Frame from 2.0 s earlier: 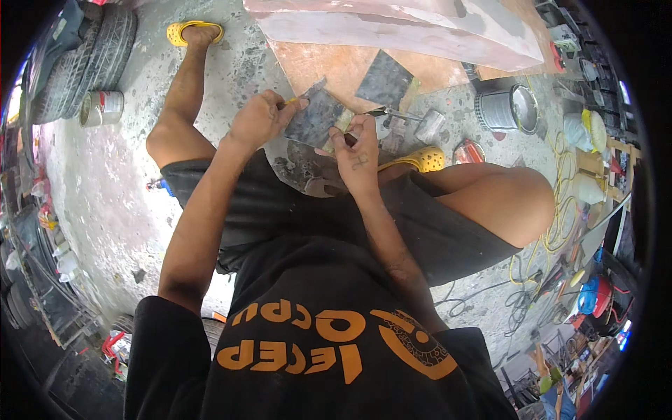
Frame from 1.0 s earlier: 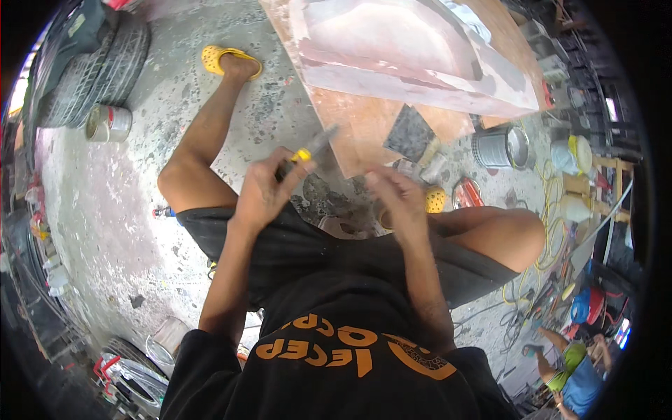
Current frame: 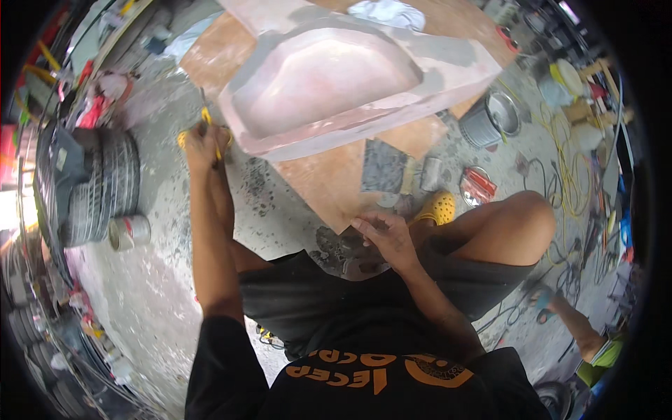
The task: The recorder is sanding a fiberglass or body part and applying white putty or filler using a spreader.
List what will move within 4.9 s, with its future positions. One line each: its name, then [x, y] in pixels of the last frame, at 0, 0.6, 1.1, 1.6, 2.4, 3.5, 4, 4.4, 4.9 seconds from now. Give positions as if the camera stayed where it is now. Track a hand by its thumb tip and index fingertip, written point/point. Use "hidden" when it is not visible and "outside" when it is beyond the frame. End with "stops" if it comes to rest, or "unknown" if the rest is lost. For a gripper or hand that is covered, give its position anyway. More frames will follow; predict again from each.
yellow utility knife: [208, 122] hidden hidden [234, 65] [234, 65] [220, 76] [208, 97] [196, 83] [288, 66]
pink fiberglass body part: [341, 84] [341, 84] [341, 84] [341, 84] [335, 62] [362, 62] [370, 69] [362, 73] [333, 83]
left hand: [214, 126]/[210, 124] [208, 291]/[214, 274] [141, 299]/[158, 280] [276, 150]/[272, 125] [207, 71]/[221, 75] [222, 92]/[204, 88] [212, 100]/[209, 99] [186, 85]/[191, 81] [285, 65]/[281, 59]
right hand: [361, 219]/[356, 221] [387, 184]/[388, 187] [387, 181]/[388, 182] [405, 184]/[416, 173] [413, 111]/[417, 107] [448, 132]/[458, 124] [503, 32]/[512, 39] [503, 40]/[497, 47] [491, 62]/[481, 74]

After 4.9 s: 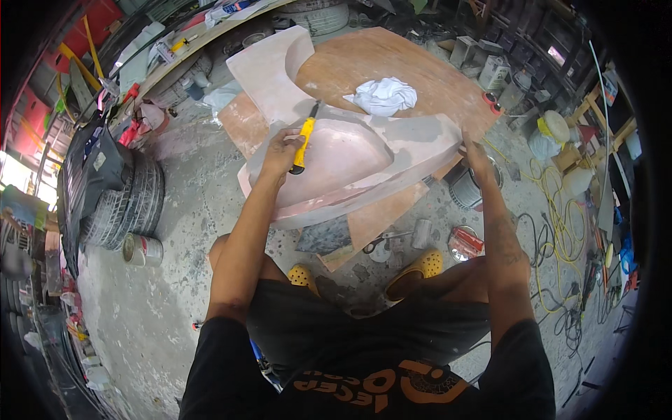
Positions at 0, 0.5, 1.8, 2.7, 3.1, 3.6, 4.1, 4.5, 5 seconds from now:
yellow utility knife: [304, 136] [299, 137] [308, 140] [315, 142] [315, 144] [321, 146] [330, 148] [333, 147] [316, 141]
pink fiberglass body part: [336, 152] [316, 148] stops
left hand: [302, 135]/[300, 130] [304, 144]/[295, 139] [310, 150]/[306, 138] [316, 153]/[312, 140] [319, 154]/[314, 141] [324, 156]/[320, 143] [331, 160]/[327, 146] [336, 159]/[333, 146] [318, 152]/[315, 139]
right hand: [464, 127]/[462, 140] [381, 105]/[370, 98] [354, 112]/[328, 112] [358, 113]/[333, 116] [360, 114]/[334, 116] [364, 116]/[339, 117] [364, 118]/[347, 120] [370, 118]/[351, 118] [358, 114]/[336, 113]

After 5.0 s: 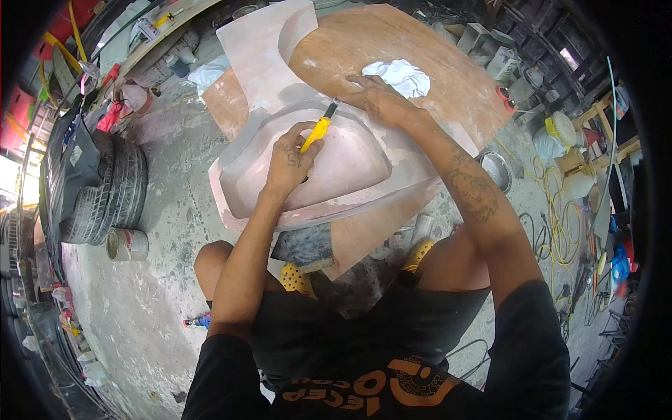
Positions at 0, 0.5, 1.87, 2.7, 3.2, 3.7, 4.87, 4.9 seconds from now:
yellow utility knife: [318, 130] [324, 136] [342, 147] [165, 306] [286, 128] [303, 127] [317, 136] [317, 136]
left hand: [320, 144]/[316, 128] [329, 149]/[324, 133] [344, 161]/[340, 142] [162, 295]/[157, 295] [287, 138]/[282, 121] [303, 139]/[298, 124] [319, 148]/[313, 132] [320, 148]/[314, 132]
right hand: [367, 101]/[341, 97] [373, 100]/[346, 99] [387, 105]/[367, 112] [382, 91]/[368, 80] [363, 97]/[330, 82] [357, 99]/[324, 92] [365, 96]/[336, 98] [365, 96]/[336, 98]

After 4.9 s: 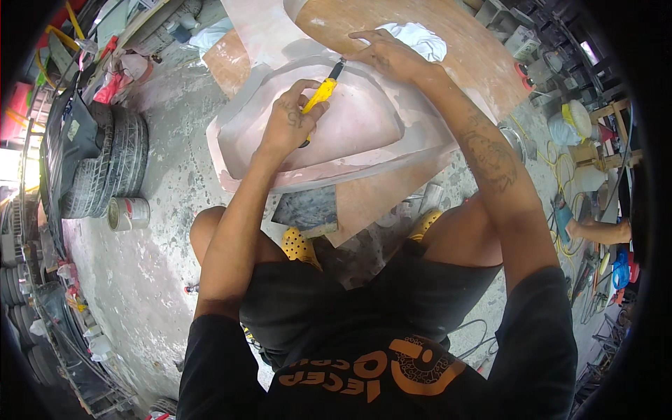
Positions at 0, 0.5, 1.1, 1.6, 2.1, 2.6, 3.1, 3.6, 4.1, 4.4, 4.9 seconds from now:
yellow utility knife: [322, 93] [325, 95] [328, 95] [338, 99] [344, 103] [347, 104] [346, 105] [349, 105] [346, 102] [346, 101] [329, 87]
left hand: [325, 106]/[319, 89] [328, 108]/[322, 91] [331, 110]/[325, 92] [340, 113]/[335, 94] [348, 118]/[343, 97] [349, 120]/[344, 100] [350, 120]/[344, 100] [350, 120]/[345, 100] [346, 118]/[342, 99] [346, 115]/[342, 95] [333, 101]/[326, 82]
right hand: [376, 55]/[344, 56] [378, 57]/[347, 57] [379, 59]/[351, 59] [389, 64]/[362, 63] [400, 67]/[370, 67] [406, 68]/[372, 69] [406, 70]/[374, 70] [406, 70]/[374, 70] [383, 77]/[373, 67] [372, 72]/[371, 63] [377, 47]/[375, 39]

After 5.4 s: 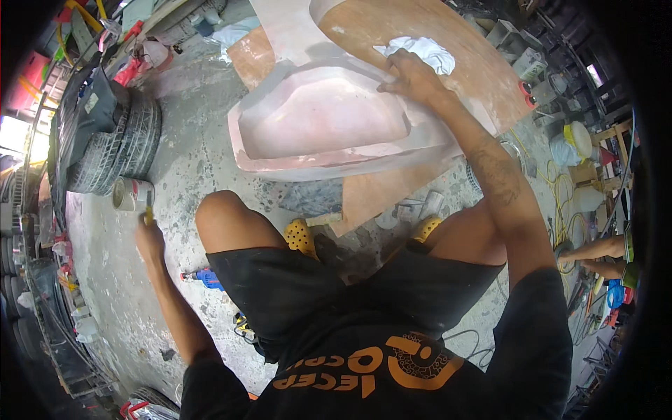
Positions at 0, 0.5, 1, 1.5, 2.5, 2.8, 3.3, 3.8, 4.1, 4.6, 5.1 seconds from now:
yellow utility knife: [148, 215] [155, 163] [382, 55] [387, 57] [396, 60] [396, 58] [396, 56] [394, 55] [395, 55] [393, 55] [385, 53]
left hand: [154, 211]/[148, 205] [163, 176]/[162, 169] [380, 38]/[381, 36] [408, 44]/[410, 50] [408, 42]/[404, 42] [408, 43]/[405, 46] [404, 41]/[402, 41] [402, 39]/[400, 38] [400, 38]/[400, 38] [400, 40]/[403, 39] [394, 37]/[398, 36]
right hand: [389, 83]/[394, 68] [396, 70]/[399, 64] [409, 76]/[402, 70] [404, 86]/[402, 81] [401, 80]/[404, 75] stops

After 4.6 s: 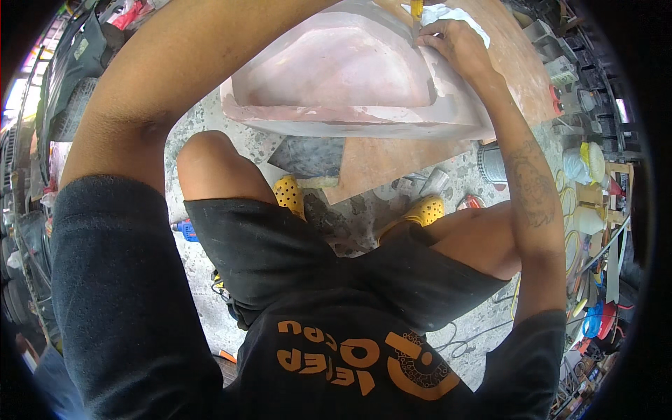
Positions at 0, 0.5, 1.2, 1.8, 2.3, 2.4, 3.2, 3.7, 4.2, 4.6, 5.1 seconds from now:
yellow utility knife: [417, 9] [407, 6] [414, 15] outside [266, 6] [262, 0] [178, 35] [223, 37] [240, 43] [292, 20] [284, 21]
pink fiberglass body part: [344, 69] [344, 69] [344, 69] [344, 69] [344, 69] [344, 69] [336, 53] [361, 52] [417, 53] [435, 77] [435, 77]
left hand: outside outside outside/[421, 3] outside [256, 15]/[259, 0] [258, 9]/outside [181, 32]/[175, 33] [227, 35]/[222, 35] [241, 46]/[239, 43] [306, 33]/[298, 25] [317, 41]/[294, 31]
right hand: [421, 40]/[424, 33] [419, 40]/[422, 31] [422, 43]/[426, 36] [419, 43]/[420, 30] [408, 32]/[409, 27] [422, 16]/[423, 12] [296, 137]/[307, 93] [340, 128]/[333, 103] [384, 108]/[388, 79] [252, 176]/[265, 130] [252, 143]/[288, 87]

